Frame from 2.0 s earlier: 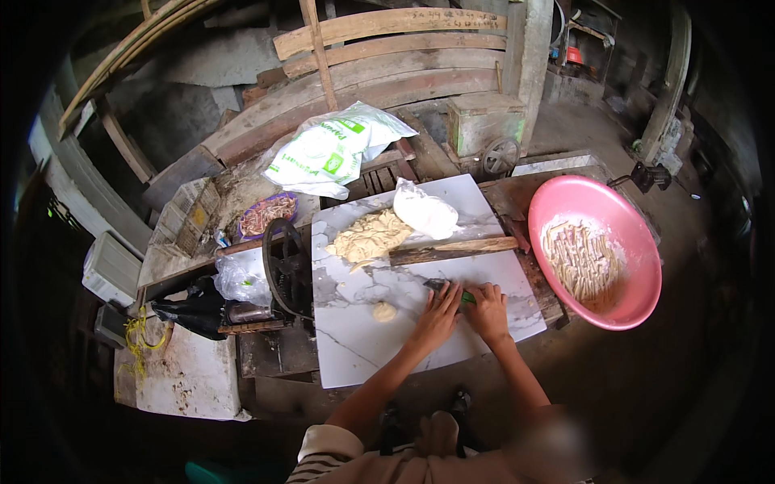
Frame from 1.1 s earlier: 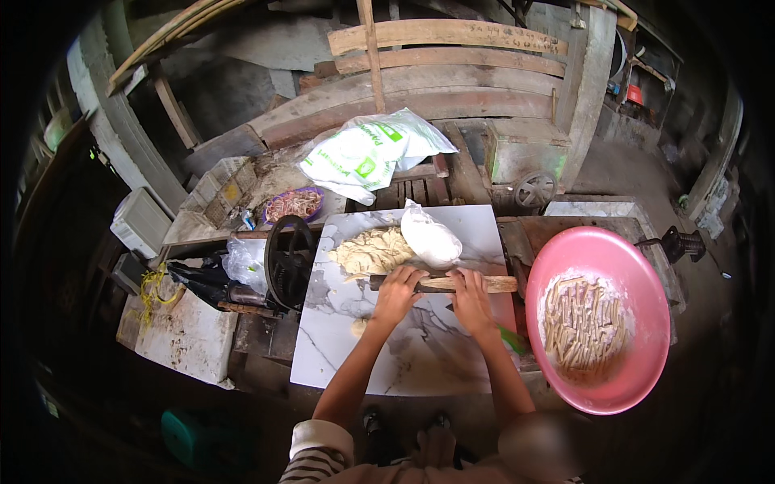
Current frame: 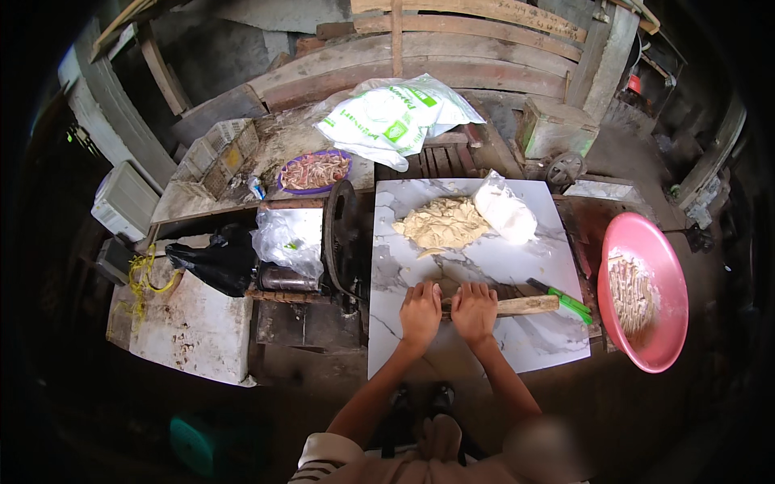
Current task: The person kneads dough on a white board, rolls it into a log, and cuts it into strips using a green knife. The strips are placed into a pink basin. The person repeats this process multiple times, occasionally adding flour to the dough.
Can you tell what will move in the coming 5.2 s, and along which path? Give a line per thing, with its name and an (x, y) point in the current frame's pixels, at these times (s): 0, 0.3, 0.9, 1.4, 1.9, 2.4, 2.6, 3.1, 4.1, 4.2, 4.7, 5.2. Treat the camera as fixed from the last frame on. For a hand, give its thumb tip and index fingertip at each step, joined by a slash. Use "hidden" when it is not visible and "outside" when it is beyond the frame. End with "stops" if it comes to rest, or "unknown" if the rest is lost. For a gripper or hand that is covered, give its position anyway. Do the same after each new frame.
wooden rolling pin: (484, 307) (484, 295) (484, 298) (489, 309) (482, 288) (486, 285) (483, 281) (485, 300) (485, 304) (486, 303) (483, 293) (487, 308)
left hand: (435, 286)/(434, 290) (435, 261)/(432, 269) (434, 269)/(431, 276) (440, 298)/(436, 299) (431, 259)/(427, 265) (430, 256)/(425, 263) (426, 251)/(423, 259) (434, 290)/(430, 294) (435, 289)/(431, 290) (434, 290)/(433, 289) (423, 271)/(426, 266) (426, 304)/(427, 296)
right hand: (459, 293)/(463, 294) (462, 267)/(465, 273) (462, 278)/(467, 272) (469, 301)/(474, 275) (458, 265)/(468, 241) (456, 263)/(465, 241) (454, 255)/(467, 233) (466, 314)/(468, 284) (468, 314)/(465, 296) (463, 299)/(467, 293) (459, 260)/(463, 267) (463, 296)/(468, 277)

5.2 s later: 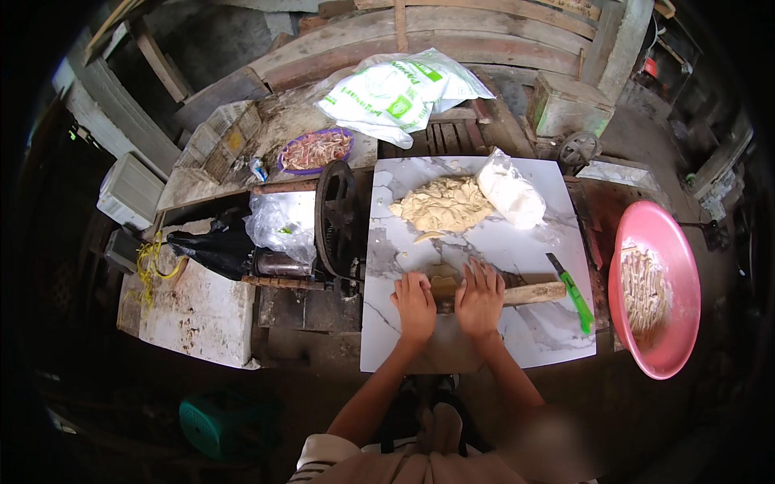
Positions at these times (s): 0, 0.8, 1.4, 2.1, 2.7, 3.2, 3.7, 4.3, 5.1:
wooden rolling pin: (488, 298) (488, 293) (493, 309) (494, 303) (490, 283) (487, 277) (492, 299) (487, 282) (497, 289)
left hand: (425, 290)/(425, 283) (423, 279)/(406, 247) (425, 311)/(411, 279) (429, 294)/(414, 266) (429, 269)/(413, 238) (425, 254)/(404, 223) (426, 298)/(410, 265) (423, 259)/(405, 231) (433, 263)/(417, 239)
right hand: (463, 284)/(469, 264) (461, 273)/(467, 249) (459, 313)/(469, 283) (465, 295)/(470, 270) (459, 264)/(466, 241) (453, 250)/(460, 225) (452, 298)/(461, 269) (445, 272)/(450, 246) (456, 270)/(465, 254)

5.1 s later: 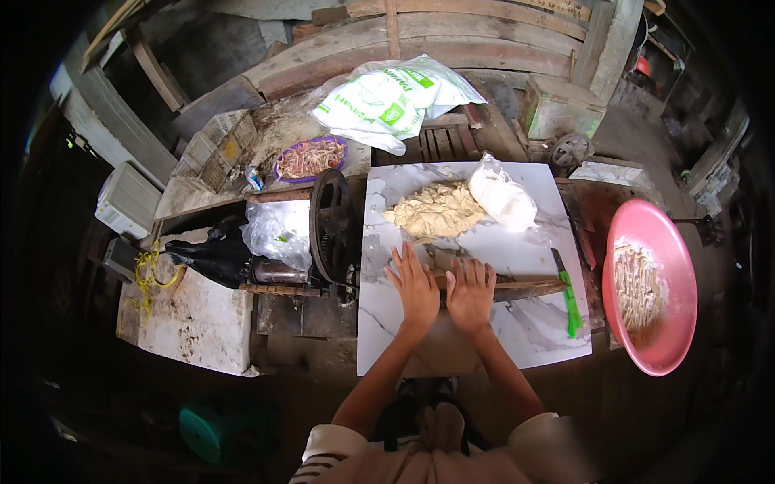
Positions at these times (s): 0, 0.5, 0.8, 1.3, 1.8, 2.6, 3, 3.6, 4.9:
wooden rolling pin: (490, 292) (489, 298) (489, 283) (490, 293) (490, 286) (482, 277) (480, 275) (479, 284) (472, 278)
left hand: (426, 268)/(410, 244) (422, 287)/(402, 258) (419, 258)/(397, 227) (420, 284)/(395, 254) (420, 267)/(400, 236) (421, 250)/(415, 236) (419, 279)/(419, 278) (410, 300)/(403, 299) (398, 259)/(390, 246)
right hand: (449, 274)/(458, 257) (453, 285)/(460, 280) (453, 257)/(460, 252) (450, 286)/(460, 278) (449, 268)/(456, 262) (438, 281)/(447, 264) (459, 296)/(456, 272) (453, 304)/(446, 290) (423, 249)/(428, 238)

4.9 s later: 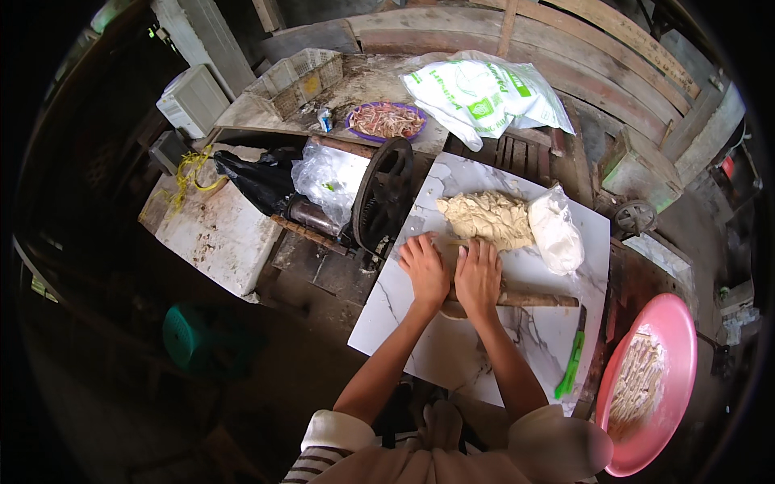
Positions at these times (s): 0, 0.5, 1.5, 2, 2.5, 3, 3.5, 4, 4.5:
wooden rolling pin: (496, 298) (498, 313) (503, 302) (504, 296) (497, 320) (499, 315) (503, 306) (497, 321) (502, 289)
left hand: (435, 250)/(432, 234) (434, 285)/(428, 267) (442, 270)/(444, 252) (445, 262)/(445, 241) (442, 320)/(439, 295) (445, 313)/(437, 296) (444, 256)/(433, 246) (437, 300)/(430, 286) (452, 232)/(443, 228)
right hand: (462, 250)/(472, 241) (460, 300)/(474, 280) (470, 281)/(477, 270) (468, 273)/(478, 259) (467, 329)/(477, 302) (468, 322)/(475, 296) (457, 266)/(470, 248) (451, 304)/(466, 279) (459, 238)/(470, 222)

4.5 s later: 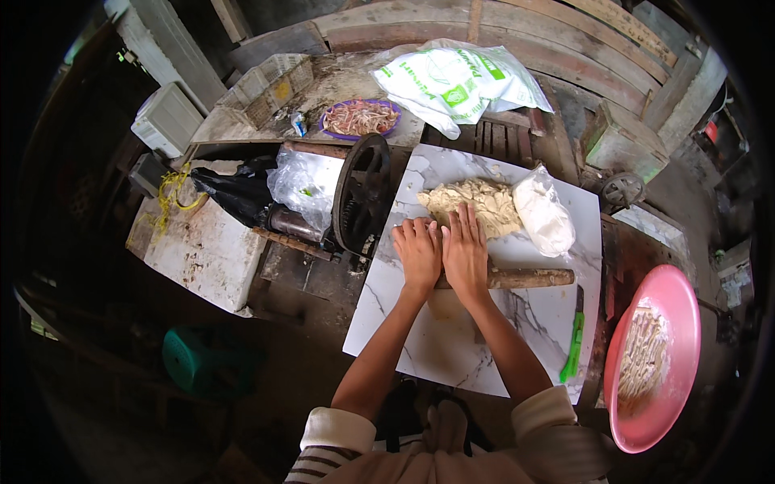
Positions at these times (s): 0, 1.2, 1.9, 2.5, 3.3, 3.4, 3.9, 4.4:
wooden rolling pin: (494, 278) (497, 299) (499, 284) (500, 272) (490, 298) (486, 301) (484, 292) (487, 306)
left hand: (437, 226)/(428, 222) (437, 285)/(438, 270) (436, 250)/(439, 234) (440, 231)/(439, 219) (424, 292)/(420, 289) (422, 299)/(419, 298) (416, 261)/(410, 261) (418, 292)/(413, 290)
right hand: (445, 231)/(455, 213) (463, 292)/(470, 290) (475, 254)/(481, 254) (470, 236)/(481, 235) (459, 315)/(454, 293) (456, 320)/(453, 301) (440, 265)/(452, 262) (446, 295)/(452, 276)

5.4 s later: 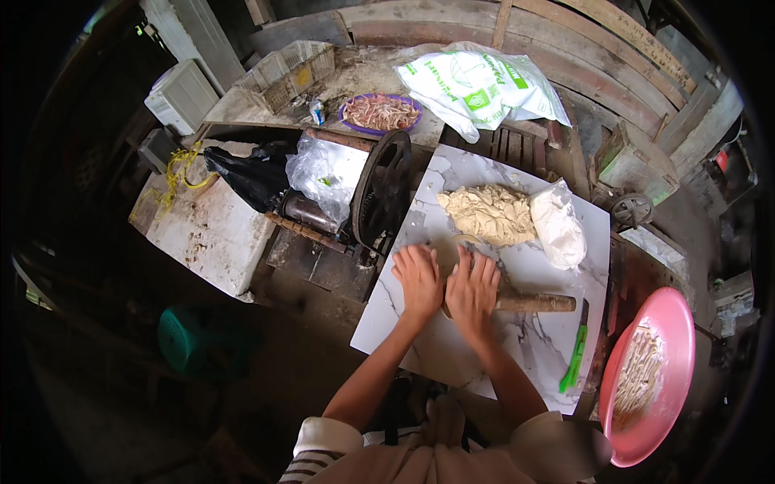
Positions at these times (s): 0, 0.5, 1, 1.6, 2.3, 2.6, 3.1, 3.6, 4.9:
wooden rolling pin: (495, 301) (495, 300) (497, 286) (495, 318) (506, 294) (508, 288) (506, 287) (506, 286) (514, 287)
left hand: (434, 254)/(425, 252) (435, 266)/(427, 263) (448, 224)/(442, 221) (443, 302)/(444, 295) (442, 247)/(443, 240) (444, 244)/(444, 230) (440, 242)/(443, 227) (441, 242)/(442, 225) (462, 243)/(461, 232)
right hand: (457, 270)/(466, 245) (454, 277)/(462, 259) (460, 237)/(468, 227) (456, 321)/(465, 298) (458, 260)/(472, 246) (471, 252)/(480, 245) (470, 252)/(476, 241) (469, 250)/(476, 243) (478, 246)/(486, 243)

